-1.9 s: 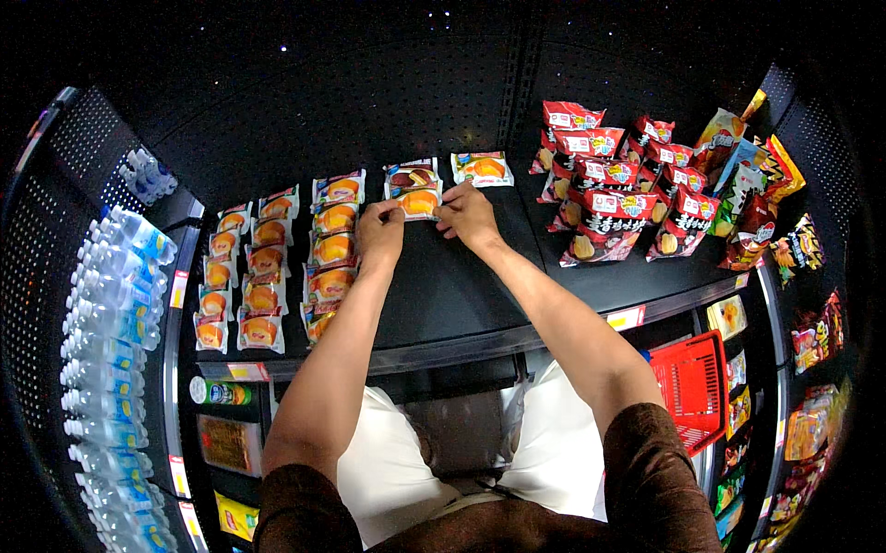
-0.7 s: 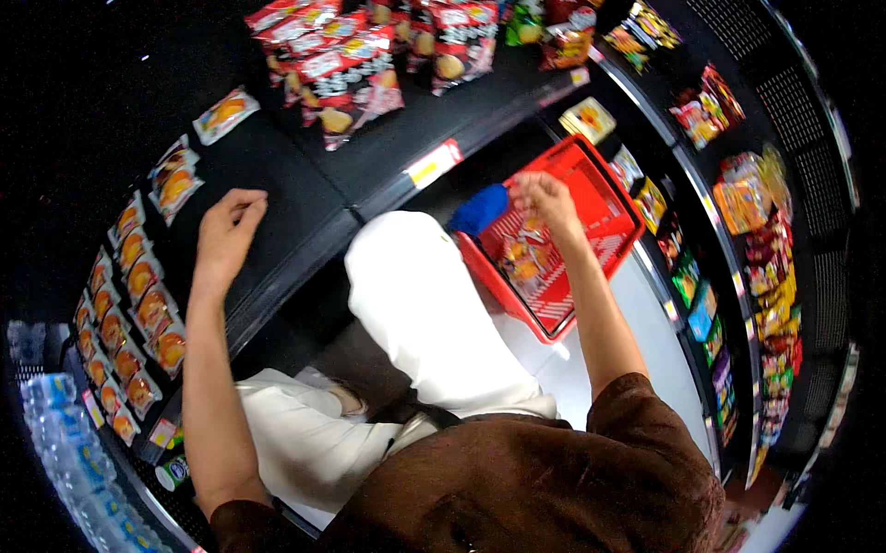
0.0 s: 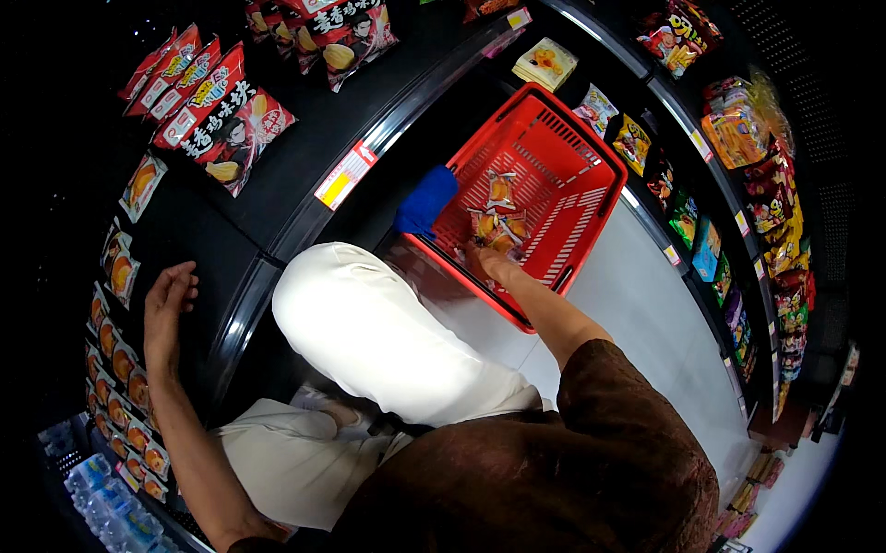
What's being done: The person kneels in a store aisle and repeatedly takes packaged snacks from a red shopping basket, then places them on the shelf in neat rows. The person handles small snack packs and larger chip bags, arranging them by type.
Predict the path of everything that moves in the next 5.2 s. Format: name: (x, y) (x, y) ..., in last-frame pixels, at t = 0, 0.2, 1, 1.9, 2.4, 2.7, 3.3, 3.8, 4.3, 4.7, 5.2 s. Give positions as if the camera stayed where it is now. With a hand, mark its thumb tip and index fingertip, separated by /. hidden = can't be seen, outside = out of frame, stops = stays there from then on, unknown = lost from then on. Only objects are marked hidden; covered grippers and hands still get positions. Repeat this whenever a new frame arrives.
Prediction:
wrapped orange cake pack: hidden hidden (494, 201) (148, 279) (150, 281) (147, 283) (145, 287) (146, 283) (145, 286) (133, 300) (133, 300)
left hand: (185, 268)/(194, 266) (185, 270)/(194, 268) (189, 266)/(198, 260) (145, 305)/(146, 301) (153, 298)/(149, 297) (150, 298)/(143, 300) (146, 299)/(138, 302) (151, 291)/(142, 294) (152, 296)/(141, 300) (172, 304)/(156, 291) (216, 302)/(207, 291)
right hand: (466, 260)/(465, 246) (457, 264)/(462, 245) (520, 201)/(510, 195) (148, 267)/(166, 256) (155, 269)/(162, 239) (152, 270)/(159, 232) (151, 274)/(158, 244) (151, 269)/(157, 243) (148, 277)/(154, 243) (135, 266)/(132, 241) (463, 197)/(461, 192)

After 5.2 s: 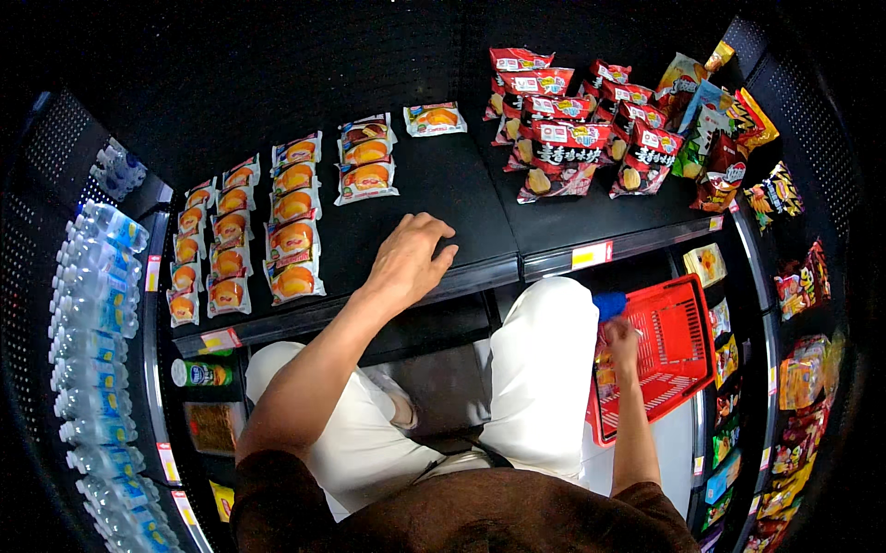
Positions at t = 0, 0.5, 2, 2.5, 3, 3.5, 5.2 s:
wrapped orange cake pack: hidden hidden (432, 232) (381, 217) (377, 210) (381, 208) (374, 211)
left hand: (451, 250)/(446, 236) (456, 242)/(453, 229) (425, 235)/(418, 230) (363, 219)/(352, 223) (357, 215)/(337, 204) (363, 211)/(343, 187) (448, 291)/(456, 253)
right hand: (610, 325)/(609, 320) (584, 378)/(587, 375) (441, 217)/(442, 186) (400, 209)/(409, 182) (393, 206)/(410, 174) (395, 204)/(410, 176) (642, 284)/(641, 273)

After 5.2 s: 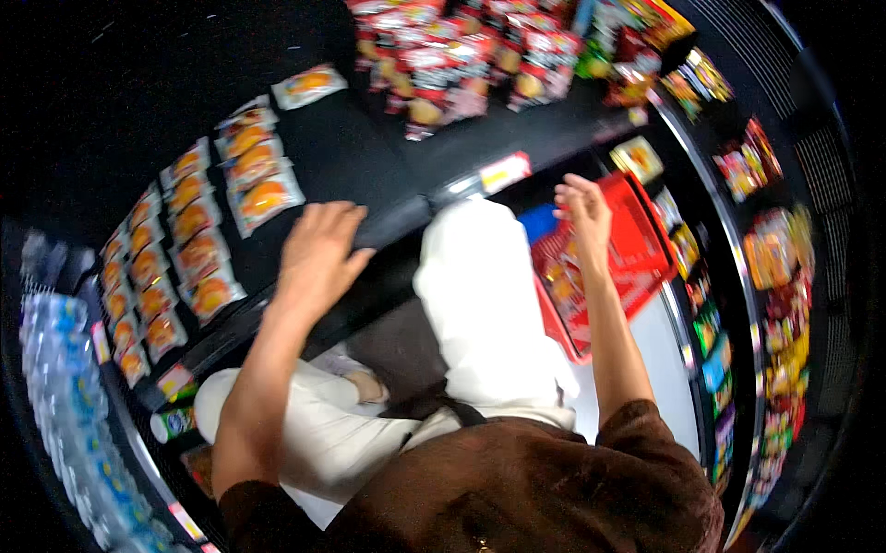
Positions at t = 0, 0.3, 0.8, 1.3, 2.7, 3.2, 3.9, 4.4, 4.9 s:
wrapped orange cake pack: hidden hidden hidden (551, 285) (283, 237) (282, 232) (271, 238) stops
left hand: (362, 253)/(357, 212) (365, 250)/(361, 206) (362, 258)/(355, 208) (366, 260)/(359, 210) (270, 260)/(257, 246) (275, 259)/(252, 240) (317, 250)/(310, 229) (341, 236)/(338, 218) (326, 236)/(325, 219)
right hand: (571, 190)/(567, 180) (557, 291)/(557, 284) (550, 293)/(568, 279) (553, 289)/(563, 278) (296, 226)/(313, 197) (301, 214)/(315, 190) (466, 217)/(454, 225) (450, 245)/(452, 240) (440, 250)/(446, 242)

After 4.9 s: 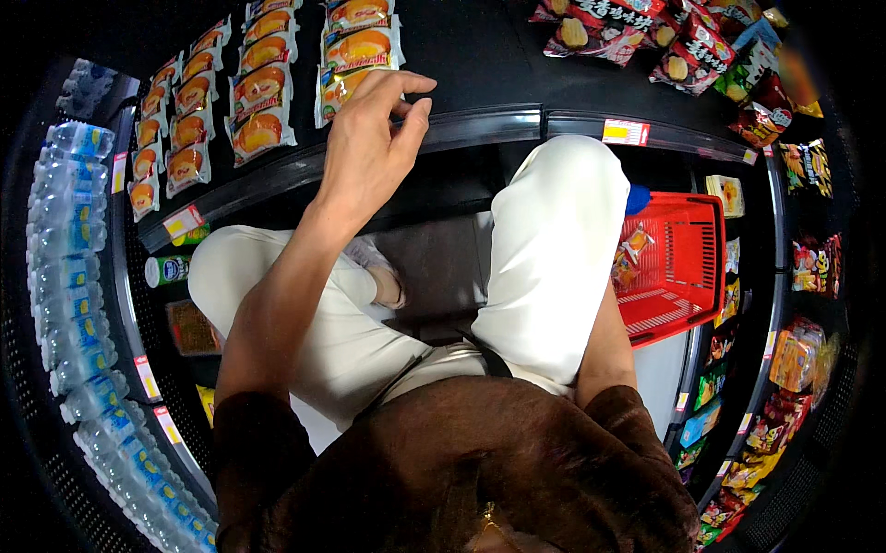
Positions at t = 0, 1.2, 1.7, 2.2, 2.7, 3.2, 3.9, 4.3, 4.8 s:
wrapped orange cake pack: hidden hidden hidden hidden hidden (668, 245) (567, 142) (505, 94) (463, 1)
left hand: (424, 104)/(429, 87) (457, 104)/(461, 83) (493, 136)/(503, 113) (504, 130)/(506, 103) (495, 120)/(489, 103) (528, 114)/(529, 88) (536, 137)/(536, 125) (483, 106)/(475, 87) (436, 25)/(413, 14)
right hand: (536, 174)/(544, 169) (549, 187)/(566, 155) (651, 275)/(650, 267) (593, 280)/(600, 280) (591, 286)/(594, 281) (655, 259)/(678, 248) (597, 193)/(597, 159) (544, 132)/(571, 83) (498, 15)/(514, 16)

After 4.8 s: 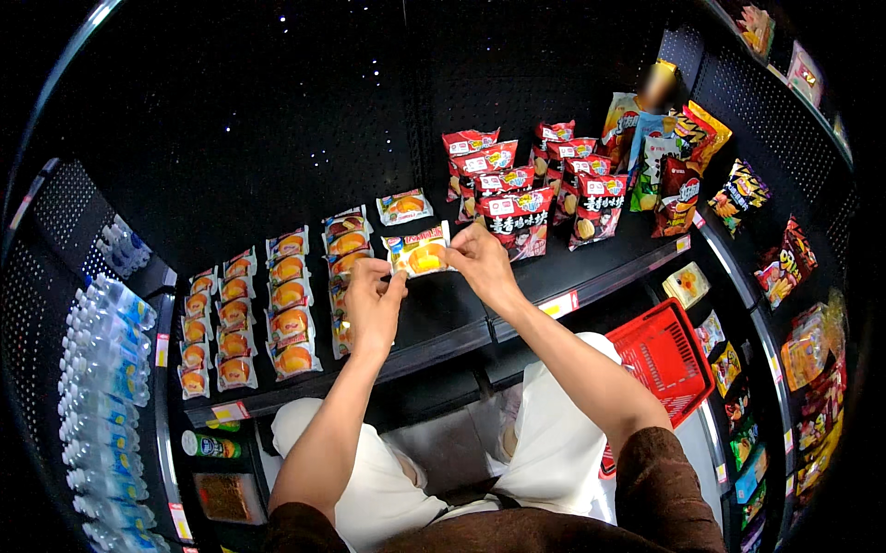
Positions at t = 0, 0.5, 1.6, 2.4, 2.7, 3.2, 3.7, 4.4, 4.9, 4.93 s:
wrapped orange cake pack: (418, 253) (416, 230) (415, 220) stops
wrapped orange cake pack: hidden hidden hidden hidden hidden hidden (600, 395) (529, 274) (422, 252) (422, 251)
left hand: (404, 275)/(388, 266) (409, 243)/(398, 240) (422, 244)/(406, 233) (448, 317)/(452, 286) (440, 319)/(446, 287) (439, 322)/(445, 289) (448, 318)/(452, 286) (437, 274)/(439, 268) (407, 261)/(405, 257) (409, 260)/(407, 256)
right hand: (445, 254)/(456, 249) (436, 234)/(438, 226) (433, 218)/(434, 207) (615, 386)/(616, 381) (585, 409)/(598, 393) (579, 406)/(585, 400) (599, 396)/(604, 389) (542, 284)/(547, 258) (428, 253)/(446, 227) (429, 251)/(447, 224)

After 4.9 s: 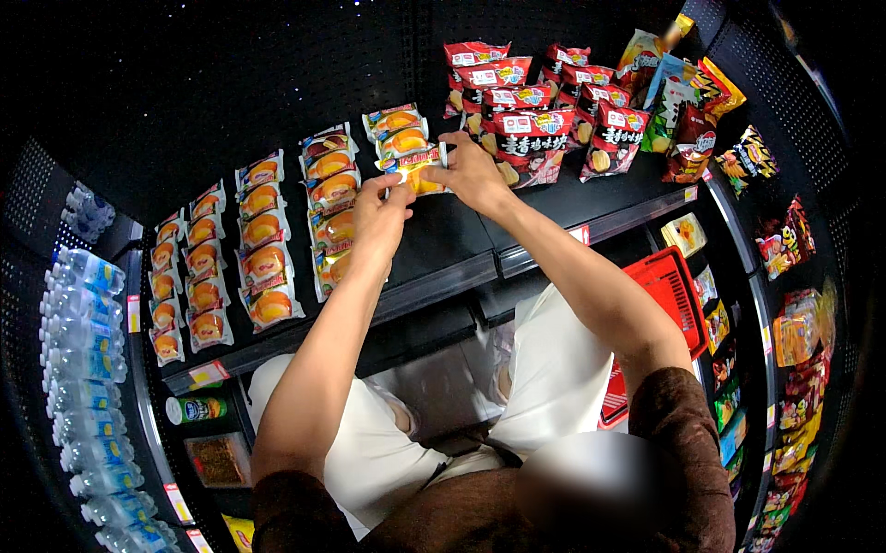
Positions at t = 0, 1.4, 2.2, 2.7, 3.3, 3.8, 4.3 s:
wrapped orange cake pack: (619, 315) (619, 315) (619, 315) (619, 315) (608, 315) (602, 303) (588, 299)
left hand: (403, 182)/(399, 178) (460, 284)/(457, 242) (443, 297)/(464, 243) (428, 308)/(459, 243) (435, 311)/(461, 242) (440, 317)/(457, 245) (453, 311)/(459, 243)
right hand: (426, 172)/(446, 143) (659, 203)/(653, 189) (596, 347)/(600, 341) (605, 337)/(618, 331) (593, 323)/(606, 321) (612, 306)/(600, 303) (598, 319)/(601, 317)

